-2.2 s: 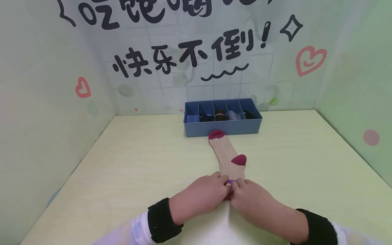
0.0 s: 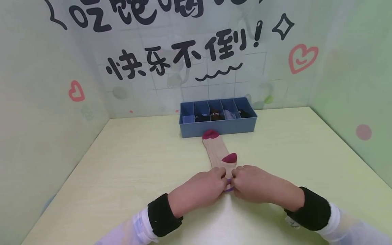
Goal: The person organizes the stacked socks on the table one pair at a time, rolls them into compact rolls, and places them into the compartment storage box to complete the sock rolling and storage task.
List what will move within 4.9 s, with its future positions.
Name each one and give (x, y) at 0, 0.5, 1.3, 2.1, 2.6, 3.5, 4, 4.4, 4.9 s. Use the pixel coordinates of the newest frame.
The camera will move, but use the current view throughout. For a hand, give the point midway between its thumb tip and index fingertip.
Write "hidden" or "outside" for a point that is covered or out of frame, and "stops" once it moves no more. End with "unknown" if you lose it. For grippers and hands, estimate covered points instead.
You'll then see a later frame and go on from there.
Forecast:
left hand: (221, 185) (218, 181) (221, 179) (216, 180) (215, 176) (216, 175) (215, 169) (214, 170) (218, 170)
right hand: (231, 186) (229, 180) (229, 180) (230, 181) (229, 178) (227, 175) (226, 169) stops

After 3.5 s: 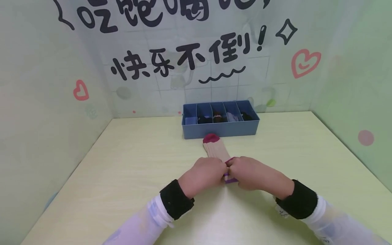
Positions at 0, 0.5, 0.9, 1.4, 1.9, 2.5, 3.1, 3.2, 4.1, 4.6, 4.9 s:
beige socks with maroon toes and purple stripes: (221, 155) (222, 155) (222, 156) (222, 155) (221, 155) (223, 156) (223, 158) (223, 158) (222, 165) stops
left hand: (218, 176) (217, 170) (216, 171) (220, 171) (218, 171) (217, 168) (213, 169) (213, 169) (217, 172) (216, 169) (215, 169)
right hand: (229, 176) (228, 170) (229, 172) (228, 170) (227, 168) (227, 169) (227, 166) (227, 165) (229, 169) stops

